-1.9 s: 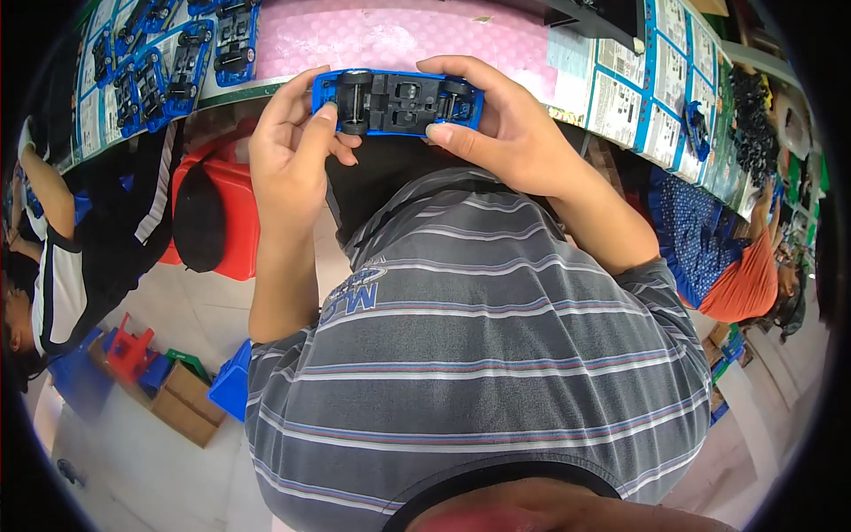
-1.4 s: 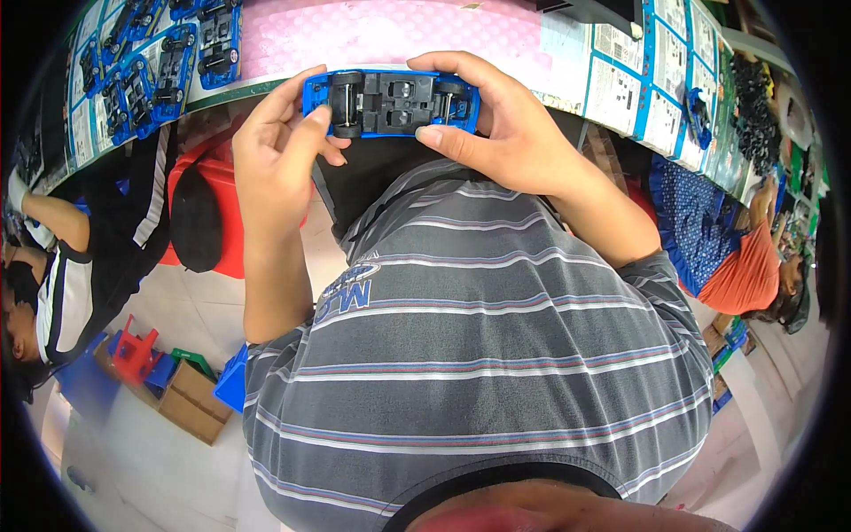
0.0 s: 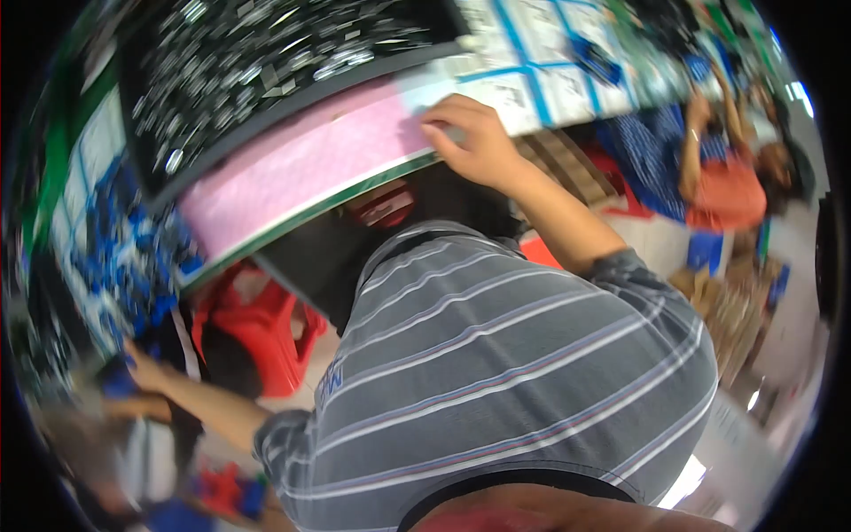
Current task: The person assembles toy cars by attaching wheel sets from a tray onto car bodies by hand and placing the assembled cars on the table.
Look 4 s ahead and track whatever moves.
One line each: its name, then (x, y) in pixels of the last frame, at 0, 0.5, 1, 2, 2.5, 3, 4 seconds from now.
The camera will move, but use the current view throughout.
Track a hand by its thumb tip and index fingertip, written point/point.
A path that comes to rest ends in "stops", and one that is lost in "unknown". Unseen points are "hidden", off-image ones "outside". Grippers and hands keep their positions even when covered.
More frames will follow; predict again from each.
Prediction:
blue toy car: (114, 332) (130, 298) stops
blue toy car: (596, 60) (597, 63) (369, 192) (359, 175) (354, 178) (346, 184) (360, 190)
black wheel set on axle: hidden hidden hidden (390, 161) (380, 165) (377, 169) (401, 178)
black wheel set on axle: hidden hidden hidden hidden hidden (389, 24) (336, 176)
left hand: (128, 326)/(134, 341) (120, 324)/(128, 323) (363, 195)/(345, 155) (350, 168)/(367, 153) (348, 172)/(362, 155) (346, 176)/(358, 160) (383, 189)/(382, 177)
right hand: (442, 127)/(440, 118) (605, 75)/(613, 61) (423, 150)/(421, 87) (406, 184)/(403, 150) (410, 29)/(409, 20) (405, 40)/(399, 26) (344, 154)/(351, 123)

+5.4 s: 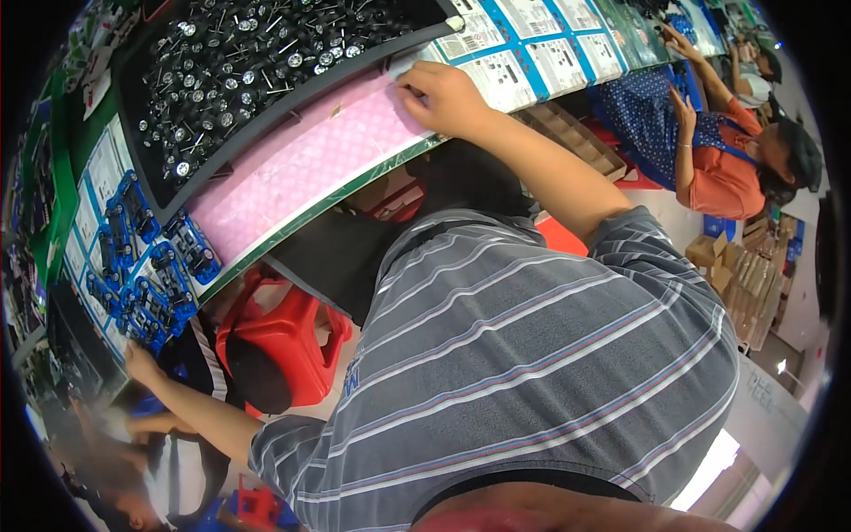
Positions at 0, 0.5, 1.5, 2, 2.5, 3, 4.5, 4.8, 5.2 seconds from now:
blue toy car: hidden hidden hidden (603, 43) (603, 43) (594, 39) (381, 168) (368, 172) (367, 164)
black wheel set on axle: hidden hidden (504, 31) hidden hidden hidden (410, 156) (397, 160) (397, 154)
left hand: (132, 338)/(130, 337) (257, 210)/(249, 200) (306, 180)/(303, 173) (301, 182)/(298, 178) (300, 179)/(297, 175) (300, 182)/(296, 176) (390, 169)/(370, 139) (373, 174)/(358, 143) (368, 166)/(362, 138)
right hand: (404, 96)/(405, 85) outside (498, 39)/(504, 23) (592, 56)/(609, 34) (618, 57)/(632, 41) (617, 47)/(622, 18) (418, 184)/(405, 135) (407, 186)/(389, 140) (380, 17)/outside

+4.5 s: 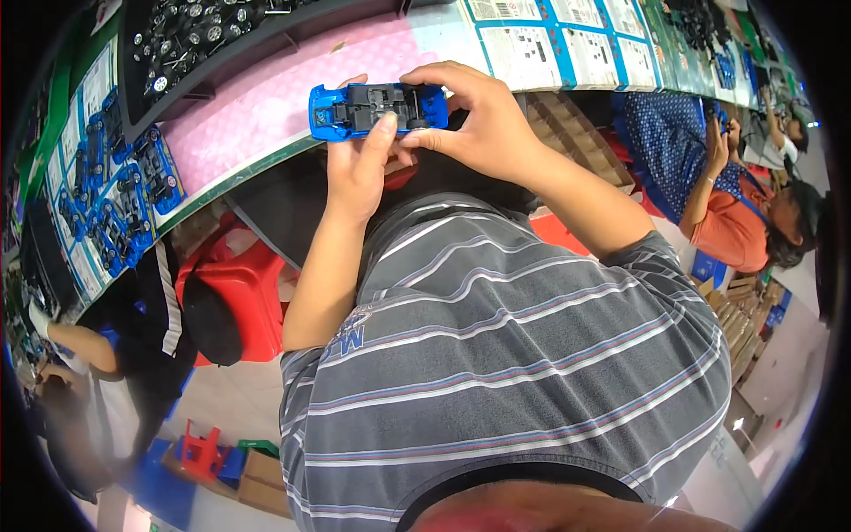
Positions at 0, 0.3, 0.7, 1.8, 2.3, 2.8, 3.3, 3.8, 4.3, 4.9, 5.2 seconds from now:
blue toy car: (378, 110) (361, 113) (361, 105) (359, 123) (300, 159) (148, 257) (94, 266) (103, 245) (103, 245) hidden hidden
black wheel set on axle: (414, 105) (398, 107) (398, 102) hidden (338, 149) (175, 243) hidden hidden hidden hidden hidden
black wheel set on axle: hidden hidden hidden (336, 121) (262, 164) (124, 265) hidden hidden hidden hidden hidden
left hand: (387, 115)/(371, 82) (366, 119)/(356, 84) (363, 109)/(361, 80) (379, 139)/(386, 130) (297, 168)/(294, 124) (140, 264)/(134, 246) (89, 268)/(93, 268) (96, 253)/(88, 256) (286, 173)/(278, 159) (325, 170)/(321, 163) (335, 154)/(327, 148)
right hand: (417, 139)/(412, 81) (404, 140)/(393, 82) outside (365, 134)/(359, 88) (409, 45)/(417, 39) (422, 50)/(430, 44) (424, 47)/(430, 41) (443, 20)/(453, 19) outside outside outside

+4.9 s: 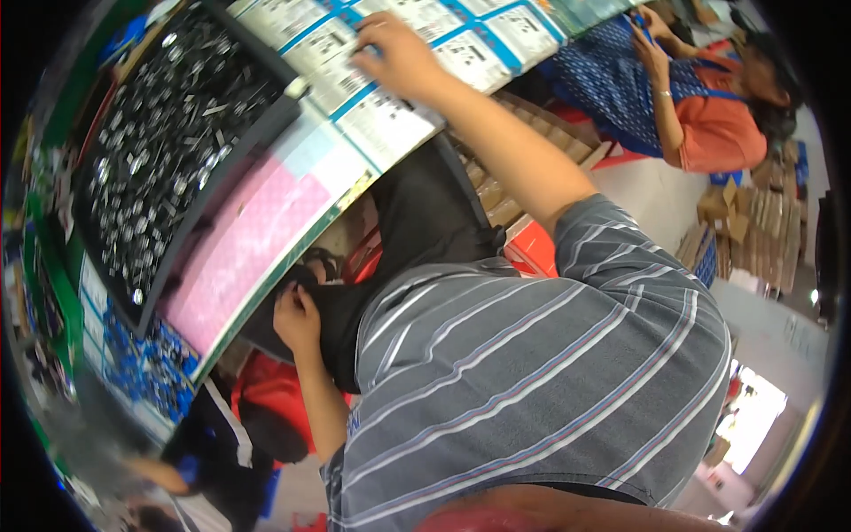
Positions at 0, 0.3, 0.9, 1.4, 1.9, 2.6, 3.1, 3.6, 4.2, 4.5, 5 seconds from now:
blue toy car: hidden hidden hidden hidden hidden hidden hidden (537, 11) outside outside (315, 242)
black wheel set on axle: (368, 53) (366, 53) (360, 51) (355, 50) (362, 54) (360, 52) (366, 51) (432, 38) (397, 109) (379, 150) (351, 221)
left hand: (302, 287)/(298, 281) (305, 270)/(298, 266) (317, 262)/(310, 254) (310, 267)/(305, 261) (310, 277)/(309, 269) (213, 439)/(212, 435) (230, 438)/(227, 427) (248, 430)/(243, 412) (241, 432)/(230, 396) (328, 269)/(322, 247) (326, 237)/(314, 202)
right hand: (360, 55)/(367, 44) (352, 57)/(358, 39) (348, 64)/(352, 43) (347, 66)/(353, 40) (353, 66)/(358, 43) (350, 64)/(357, 42) (352, 64)/(359, 43) (405, 54)/(418, 24) (553, 7)/outside (545, 18)/outside (357, 223)/(327, 169)

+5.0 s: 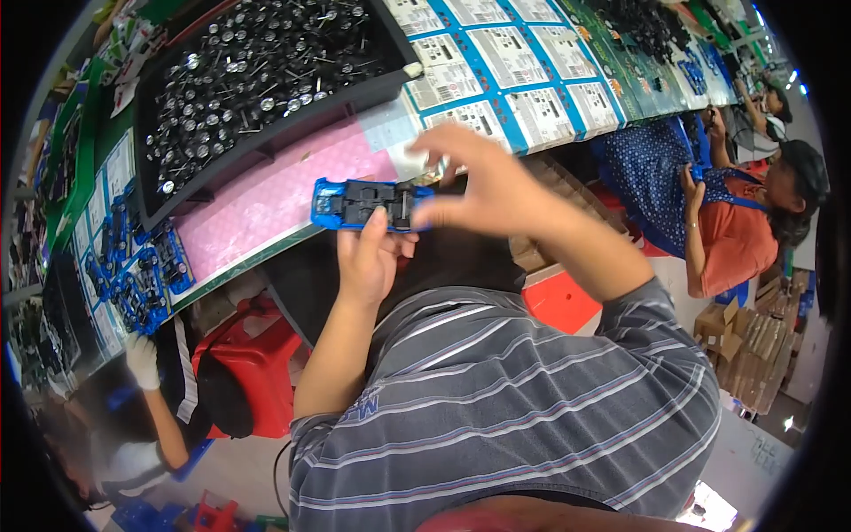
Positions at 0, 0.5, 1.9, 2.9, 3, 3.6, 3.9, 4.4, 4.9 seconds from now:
blue toy car: (372, 206) (324, 255) (316, 246) (123, 333) (125, 328) (133, 312) (131, 309) (129, 312) (124, 319)
black wheel set on axle: (406, 206) (361, 242) hidden hidden hidden hidden hidden hidden hidden
left hand: (380, 209)/(376, 178) (336, 250)/(333, 220) (361, 245)/(361, 235) (117, 332)/(122, 322) (117, 328)/(123, 319) (123, 313)/(130, 304) (121, 310)/(127, 300) (121, 315)/(126, 305) (117, 323)/(120, 311)
right hand: (420, 203)/(413, 145) (355, 68)/(359, 55) (322, 261)/(310, 217) (405, 113)/(407, 107) (407, 113)/(408, 107) (408, 112)/(409, 105) (406, 112)/(409, 106) stops

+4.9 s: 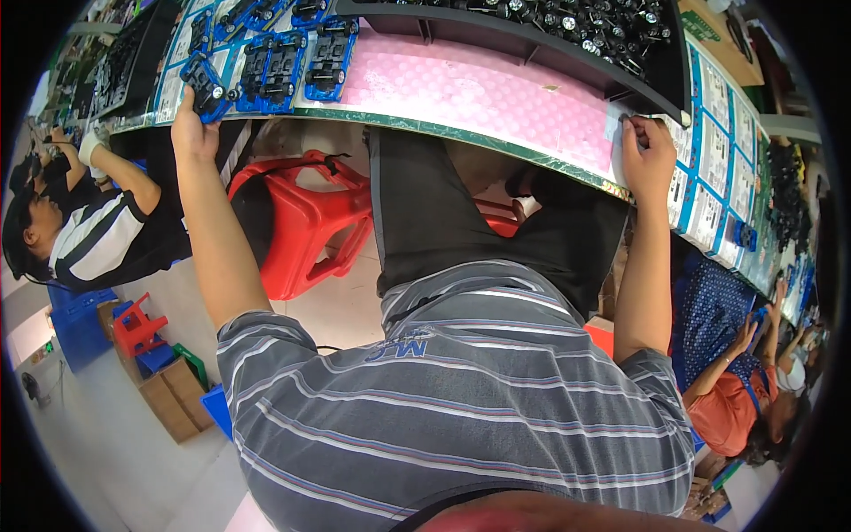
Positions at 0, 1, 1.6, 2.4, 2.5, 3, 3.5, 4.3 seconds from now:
blue toy car: (254, 72) (254, 72) (254, 72) (242, 95) (243, 96) (243, 97) (251, 90) (396, 135)
black wheel set on axle: (641, 137) (408, 135) hidden hidden hidden hidden hidden hidden
left hand: (193, 87)/(204, 79) (191, 94)/(205, 87) (236, 93)/(229, 97) (266, 99)/(264, 100) (263, 100)/(262, 102) (265, 101)/(263, 103) (259, 101)/(258, 104) (348, 177)/(344, 155)
right hand: (630, 123)/(634, 121) (407, 160)/(407, 117) (269, 68)/(240, 51) (264, 84)/(244, 88) (265, 82)/(247, 85) (262, 82)/(245, 86) (292, 75)/(261, 65) (418, 134)/(436, 72)

